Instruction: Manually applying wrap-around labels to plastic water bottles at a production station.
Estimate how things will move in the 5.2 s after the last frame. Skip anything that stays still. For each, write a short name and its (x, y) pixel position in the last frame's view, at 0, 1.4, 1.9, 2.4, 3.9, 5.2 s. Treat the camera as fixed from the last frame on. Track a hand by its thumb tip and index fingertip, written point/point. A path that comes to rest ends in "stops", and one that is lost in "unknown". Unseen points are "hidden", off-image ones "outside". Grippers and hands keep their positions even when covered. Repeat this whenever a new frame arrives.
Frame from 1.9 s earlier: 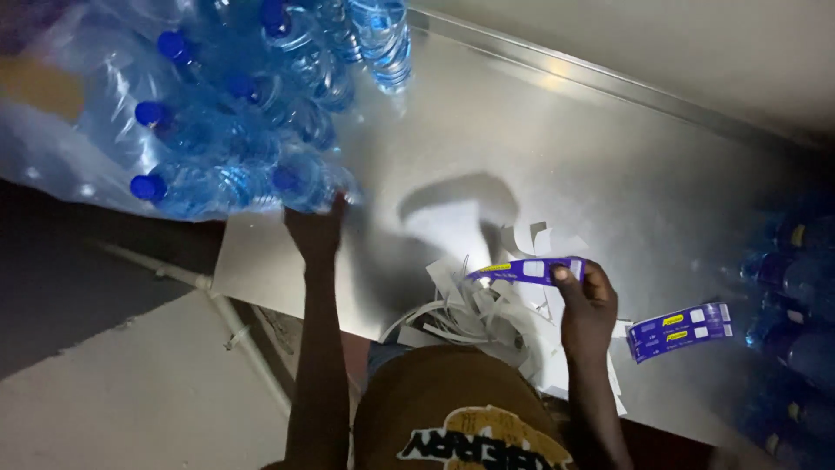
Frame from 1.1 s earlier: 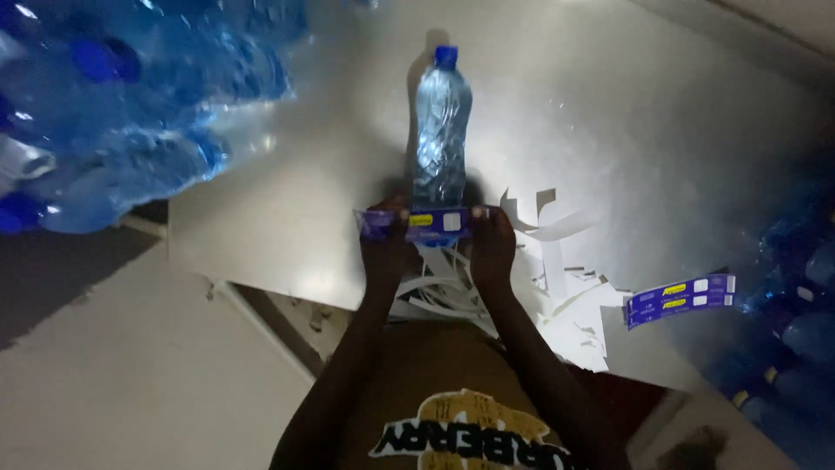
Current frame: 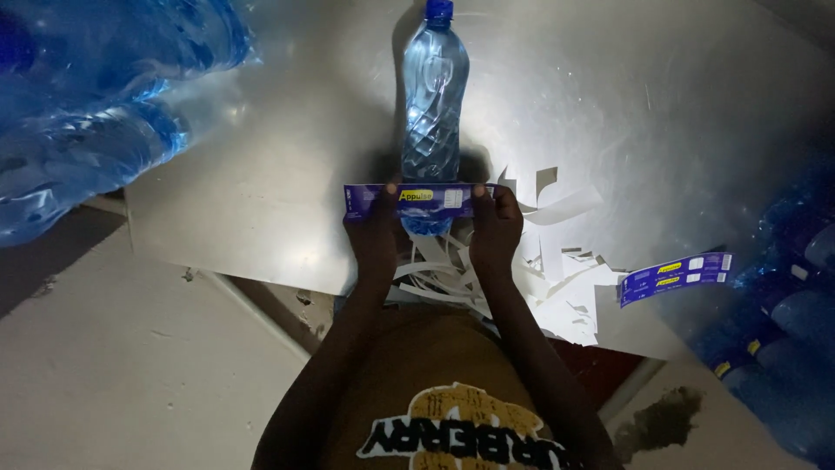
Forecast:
clear water bottle with blue cap: (432, 115) (403, 134) (413, 155) (597, 318) (789, 361) (787, 360)
purple wrap-around label: (420, 200) (405, 199) (395, 211) (512, 352) (727, 310) (751, 344)
purple wrap-around label: (676, 285) (676, 285) (676, 285) (676, 285) (676, 285) (581, 318)
left hand: (400, 185)/(386, 183) (390, 175)/(393, 176) (386, 198)/(371, 199) (489, 311)/(494, 273) (525, 283)/(519, 256) (649, 380)/(644, 368)
right hand: (480, 185)/(476, 191) (428, 211)/(440, 167) (419, 123)/(417, 106) (686, 312)/(613, 246) (743, 318)/(766, 356) (622, 338)/(614, 309)

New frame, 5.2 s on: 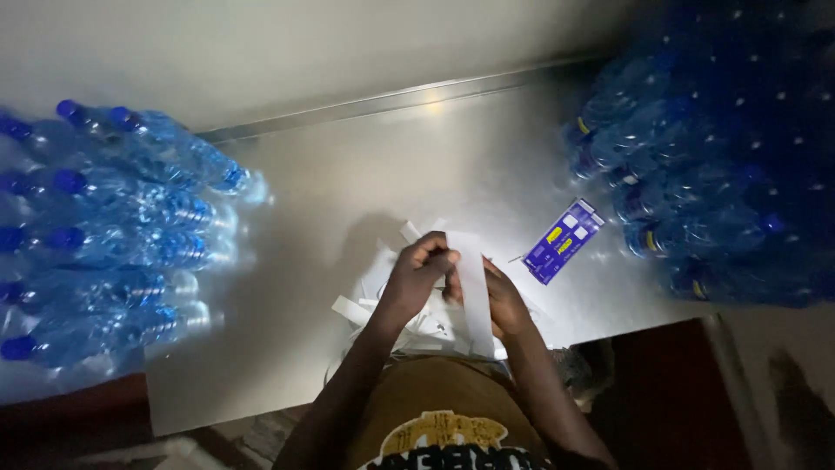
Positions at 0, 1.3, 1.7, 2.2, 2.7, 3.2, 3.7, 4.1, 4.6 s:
clear water bottle with blue cap: (146, 247) (146, 247) (146, 247) (146, 247) (146, 247) (177, 248) (330, 245) (341, 240) (341, 240)
purple wrap-around label: (471, 287) (268, 220) (409, 248) (468, 218) (443, 230) (422, 240) (349, 247) (350, 286) (355, 289)
white backing paper strip: (472, 290) (262, 223) (402, 253) (381, 241) (363, 299) hidden hidden hidden hidden
left hand: (462, 259)/(464, 259) (248, 227)/(237, 228) (388, 243)/(387, 234) (341, 233)/(342, 236) (344, 299)/(335, 267) (207, 239)/(152, 269) (337, 254)/(318, 245) (319, 267)/(320, 280) (324, 271)/(321, 281)
right hand: (470, 265)/(456, 253) (445, 327)/(448, 299) (403, 247)/(400, 235) (511, 227)/(501, 243) (695, 205)/(707, 168) (439, 253)/(441, 252) (351, 251)/(357, 233) (363, 276)/(362, 262) (371, 257)/(378, 254)

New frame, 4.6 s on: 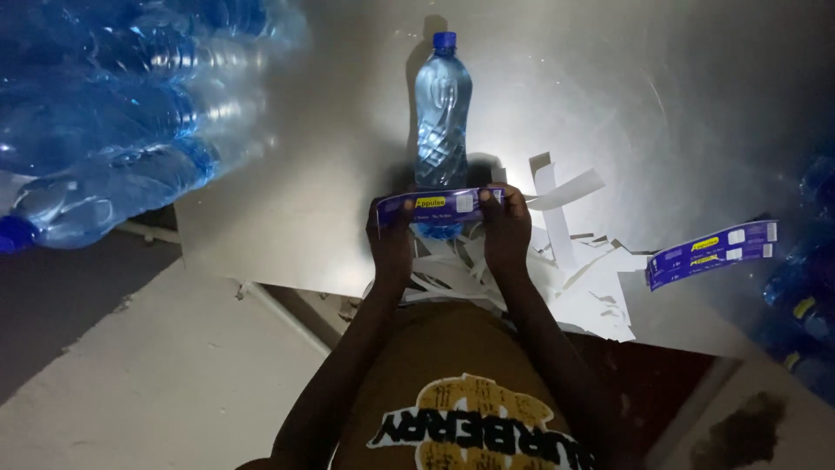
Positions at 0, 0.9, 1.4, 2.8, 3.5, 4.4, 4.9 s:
clear water bottle with blue cap: (442, 133) (442, 133) (425, 133) (507, 205) (644, 327) (822, 362) (833, 380)
purple wrap-around label: (437, 205) (433, 204) (419, 201) (458, 300) (571, 361) (775, 333) (776, 346)
left hand: (420, 197)/(410, 205) (416, 193)/(404, 196) (400, 181)/(393, 181) (426, 274)/(441, 246) (570, 337)/(578, 304) (496, 261)/(499, 255) (506, 268)/(504, 256)
right hand: (483, 193)/(490, 188) (481, 192)/(489, 189) (458, 178)/(457, 172) (561, 189)/(507, 131) (705, 335)/(677, 275) (834, 351)/outside (662, 227)/(683, 251)

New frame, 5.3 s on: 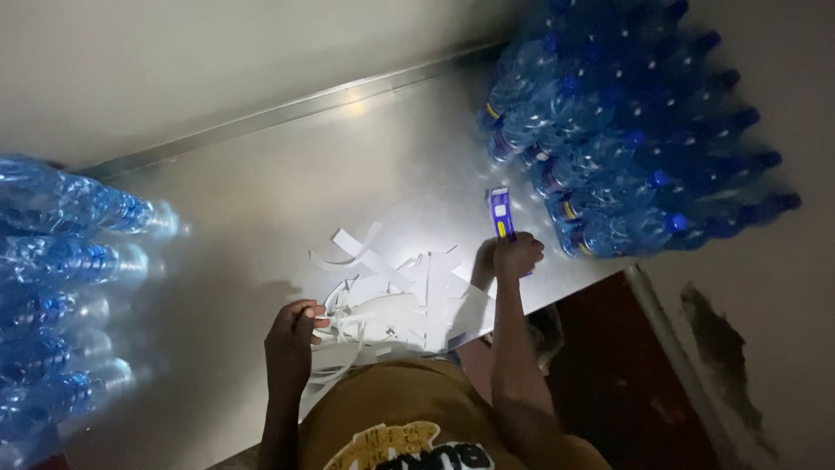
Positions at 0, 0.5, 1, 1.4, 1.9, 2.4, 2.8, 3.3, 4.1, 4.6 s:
purple wrap-around label: (502, 225) (504, 237) (459, 261) (340, 284) (327, 313) (321, 317) (300, 300) (225, 319) (261, 307) hidden
white backing paper strip: hidden hidden hidden (350, 269) (342, 293) (340, 288) (311, 279) (255, 292) (280, 303) (325, 317)
left hand: (309, 307)/(315, 303) (302, 311)/(311, 304) (351, 265)/(359, 256) (345, 265)/(344, 258) (337, 279)/(344, 281) (332, 279)/(342, 282) (279, 282)/(289, 287) (219, 297)/(216, 297) (239, 293)/(244, 283) (310, 309)/(295, 294)
right hand: (500, 239)/(517, 239) (507, 238)/(515, 241) (462, 248)/(452, 236) (374, 274)/(368, 252) (346, 272)/(346, 273) (347, 272)/(339, 272) (372, 263)/(378, 242) (337, 300)/(338, 262) (340, 264)/(348, 263) unknown

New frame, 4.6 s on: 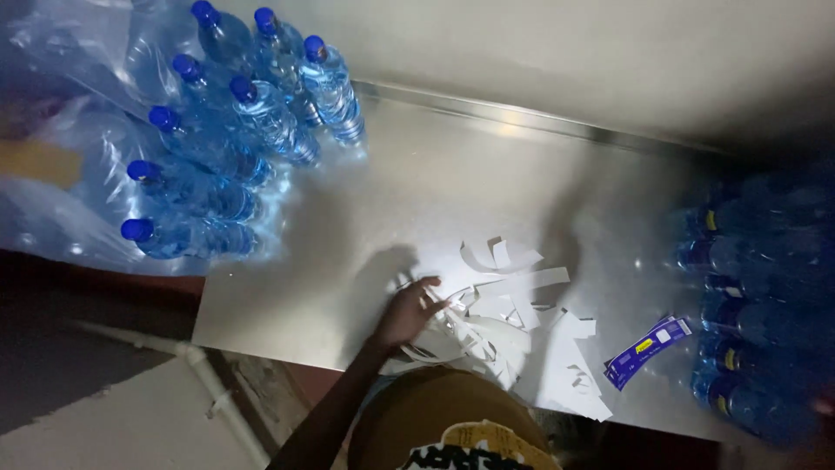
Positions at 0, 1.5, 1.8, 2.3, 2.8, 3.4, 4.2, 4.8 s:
clear water bottle with blue cap: (277, 124) (416, 228) (423, 227) (423, 227) (423, 227) (411, 226) (410, 234) (530, 259)
purple wrap-around label: hidden (410, 260) (409, 272) (418, 268) (419, 266) (409, 271) (398, 267) (474, 316)
left hand: (439, 294)/(432, 273) (421, 280)/(389, 255) (398, 254)/(394, 253) (397, 250)/(396, 257) (396, 244)/(396, 255) (391, 254)/(397, 260) (391, 254)/(384, 266) (460, 270)/(472, 277)

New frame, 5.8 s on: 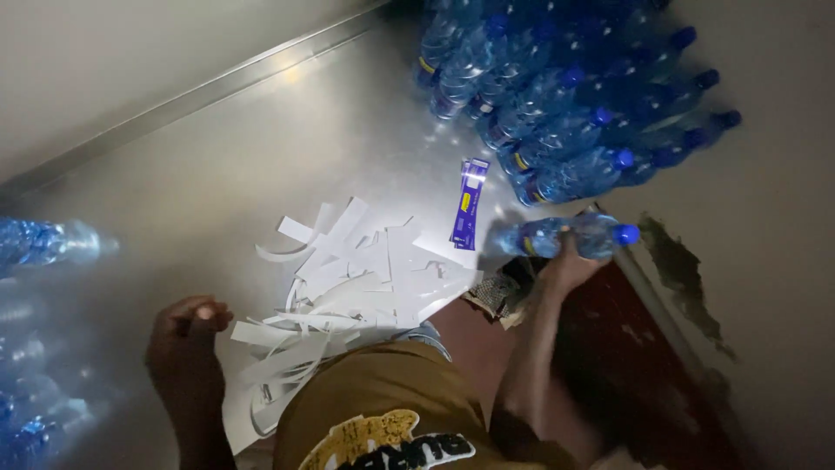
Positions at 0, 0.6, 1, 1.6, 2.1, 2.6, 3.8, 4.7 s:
clear water bottle with blue cap: (565, 238) (539, 180) (535, 189) stops
purple wrap-around label: (535, 239) (505, 194) (502, 200) stops
purple wrap-around label: (468, 204) (468, 204) (467, 209) (473, 181) (423, 178) (258, 297) (197, 283) (193, 354)
left hand: (210, 308)/(214, 308) (140, 331)/(157, 337) (163, 349)/(157, 343) (171, 340)/(152, 331) (261, 276)/(261, 258) (231, 285)/(230, 276) (70, 366)/(87, 362) (148, 348)/(173, 342)
right hand: (561, 226)/(606, 231) (526, 175)/(582, 178) (470, 223)/(485, 225) (484, 208)/(486, 204) (439, 209)/(435, 203) (292, 287)/(288, 270) (301, 261)/(300, 234) (206, 336)/(203, 329)

